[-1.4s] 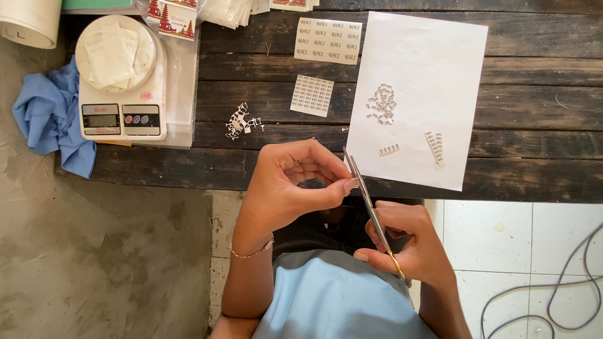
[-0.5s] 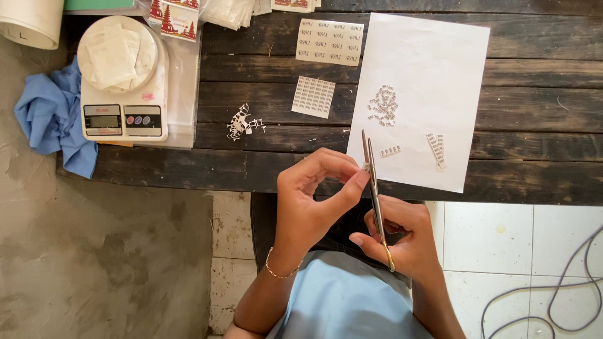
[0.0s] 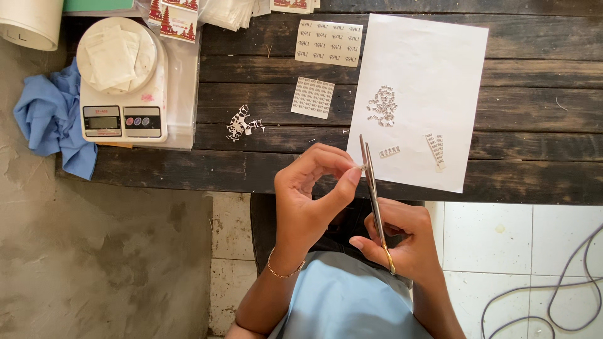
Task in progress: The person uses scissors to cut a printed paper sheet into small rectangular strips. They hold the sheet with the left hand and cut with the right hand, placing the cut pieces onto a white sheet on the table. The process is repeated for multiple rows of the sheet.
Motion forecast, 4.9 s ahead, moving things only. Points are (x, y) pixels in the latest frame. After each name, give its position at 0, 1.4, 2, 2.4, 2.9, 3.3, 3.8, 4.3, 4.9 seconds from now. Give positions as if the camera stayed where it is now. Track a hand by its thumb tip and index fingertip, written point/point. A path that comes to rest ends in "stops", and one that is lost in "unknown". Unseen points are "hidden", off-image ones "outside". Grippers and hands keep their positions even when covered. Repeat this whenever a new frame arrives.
steel scissors with gold handles: (374, 196) (373, 201) (375, 200) (376, 202) (373, 206) (370, 208) (369, 210) (364, 217) (371, 199)
tiny printed paper label: (364, 168) (363, 170) (365, 169) (369, 173) (360, 180) (356, 183) (355, 186) (344, 194) (359, 173)
left hand: (357, 170)/(355, 176) (356, 169)/(352, 177) (360, 171)/(355, 179) (363, 176)/(359, 184) (355, 184)/(348, 189) (351, 184)/(346, 188) (351, 189)/(344, 193) (341, 196)/(335, 198) (355, 175)/(352, 181)
right hand: (349, 237)/(382, 244) (351, 242)/(388, 248) (353, 241)/(388, 248) (352, 249)/(385, 248) (355, 250)/(394, 252) (355, 257)/(391, 253) (357, 256)/(391, 253) (354, 260)/(392, 260) (352, 241)/(385, 248)

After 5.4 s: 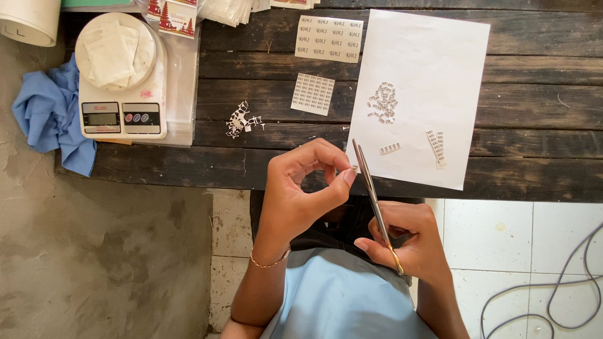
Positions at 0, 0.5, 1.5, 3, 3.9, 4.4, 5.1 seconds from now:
steel scissors with gold handles: (372, 198) (371, 211) (366, 216) (522, 120) (533, 115) (531, 115) (544, 121)
tiny printed paper label: (355, 169) (361, 188) (354, 200) (363, 149) (365, 115) hidden hidden
left hand: (349, 171)/(346, 177) (357, 191)/(352, 195) (350, 205)/(345, 205) (358, 156)/(359, 155) (361, 117)/(360, 116) (383, 148)/(381, 139) (386, 149)/(386, 140)
right hand: (354, 238)/(390, 246) (365, 272)/(374, 251) (360, 273)/(380, 255) (473, 138)/(469, 153) (487, 129)/(480, 145) stops

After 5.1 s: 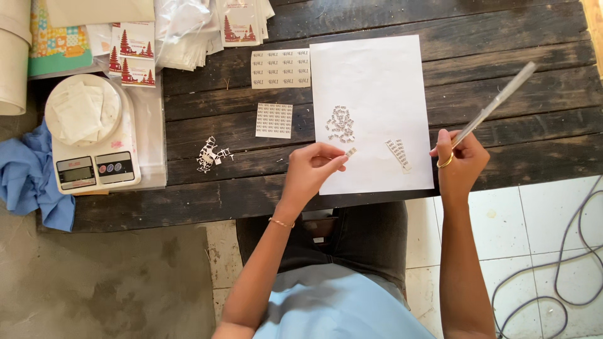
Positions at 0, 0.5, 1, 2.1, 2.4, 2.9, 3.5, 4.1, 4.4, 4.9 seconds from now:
steel scissors with gold handles: (483, 115) (370, 152) (383, 153) (323, 202) (327, 204) (328, 212) (330, 212) (330, 217) (330, 214) (340, 211)
short printed paper strip: (348, 154) (340, 176) (335, 186) (317, 170) (322, 170) (317, 181) (320, 182) (315, 186) (319, 184) (329, 184)
left hand: (346, 162)/(345, 153) (331, 183)/(326, 172) (321, 191)/(316, 178) (303, 182)/(286, 176) (308, 184)/(286, 182) (302, 190)/(273, 182) (303, 189)/(270, 186) (301, 191)/(260, 186) (306, 195)/(268, 190) (315, 191)/(277, 181)
right hand: (437, 131)/(435, 143) (333, 182)/(338, 185) (334, 185)/(339, 185) (299, 255)/(322, 239) (301, 251)/(324, 242) (309, 253)/(342, 251) (311, 262)/(337, 251) (312, 258)/(347, 253) (311, 263)/(340, 254) (324, 252)/(357, 253)

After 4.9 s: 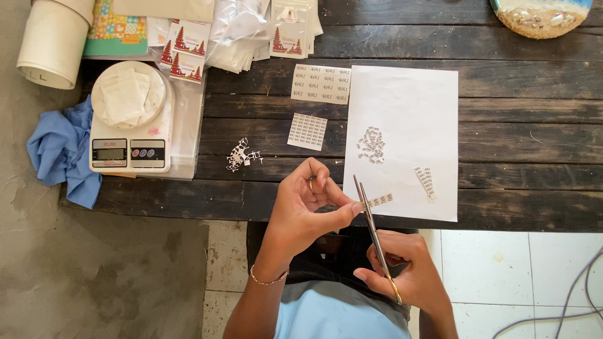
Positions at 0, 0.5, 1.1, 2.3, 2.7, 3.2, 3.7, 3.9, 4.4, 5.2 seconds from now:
steel scissors with gold handles: (371, 230) (394, 228) (393, 223) (397, 210) (466, 190) (484, 204) (429, 187) (441, 188) (434, 190) (385, 239)
short printed paper strip: (377, 202) (402, 199) (398, 196) (388, 184) stops
tiny printed paper label: hidden hidden hidden hidden (392, 209) (393, 230) (384, 232) (385, 233) (384, 237) (390, 217)
left hand: (358, 206)/(321, 191) (383, 200)/(351, 177) (382, 192)/(356, 171) (377, 190)/(371, 175) (391, 210)/(365, 196) (391, 229)/(353, 218) (382, 229)/(381, 223) (380, 235)/(383, 231) (382, 238)/(380, 242) (384, 220)/(380, 227)
right hand: (351, 268)/(384, 275) (380, 265)/(411, 270) (380, 254)/(413, 262) (380, 233)/(383, 244) (403, 224)/(399, 224) (391, 236)/(397, 237) (382, 237)/(389, 242) (386, 235)/(393, 239) (384, 239)/(390, 243) (346, 273)/(354, 247)

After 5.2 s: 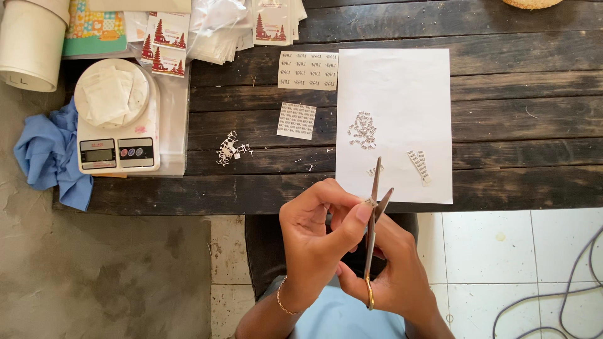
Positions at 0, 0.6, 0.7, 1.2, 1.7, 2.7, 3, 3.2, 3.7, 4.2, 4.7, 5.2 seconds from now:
steel scissors with gold handles: (372, 226) (505, 216) (507, 216) (496, 201) (380, 229) (382, 230) (384, 231) (384, 231) (383, 241) (379, 244) (375, 243) (376, 239)
tiny printed paper label: (372, 202) (390, 217) (390, 217) (377, 214) (379, 213) (381, 214) (382, 215) (381, 215) (374, 221) (367, 222) (362, 215) (364, 212)
left hand: (366, 207)/(362, 213) (383, 219)/(378, 224) (385, 221)/(381, 223) (368, 214)/(364, 219) (368, 215)/(365, 219) (374, 221)/(370, 221) (373, 221)/(370, 222) (373, 220)/(370, 221) (364, 227)/(359, 224) (358, 225)/(353, 224) (357, 215)/(344, 221) (356, 217)/(351, 217)
right hand: (334, 262)/(341, 235) (392, 218)/(393, 222) (394, 217)/(395, 220) (387, 223)/(391, 226) (342, 262)/(346, 240) (343, 267)/(356, 256) (341, 270)/(351, 255) (342, 268)/(352, 254) (351, 280)/(369, 269) (355, 280)/(376, 276) (351, 275)/(375, 276) (350, 272)/(375, 275)

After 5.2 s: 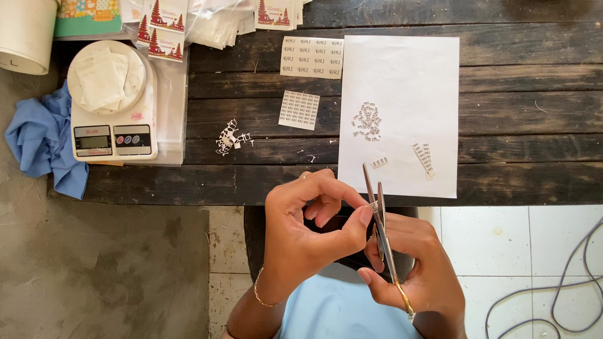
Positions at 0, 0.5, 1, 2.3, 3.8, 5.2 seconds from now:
steel scissors with gold handles: (383, 234) (379, 234) (377, 234) (363, 208) (454, 129) (450, 129)
tiny printed paper label: (373, 206) (367, 209) (363, 208) (334, 178) (364, 119) (363, 128)
left hand: (365, 211)/(360, 211) (359, 213)/(354, 212) (355, 210)/(348, 212) (333, 178)/(333, 183) (357, 120)/(364, 117) (357, 127)/(360, 125)
right hand: (356, 267)/(381, 270) (355, 267)/(382, 273) (355, 267)/(382, 274) (359, 243)/(390, 249) (419, 150)/(418, 163) (417, 151)/(417, 163)

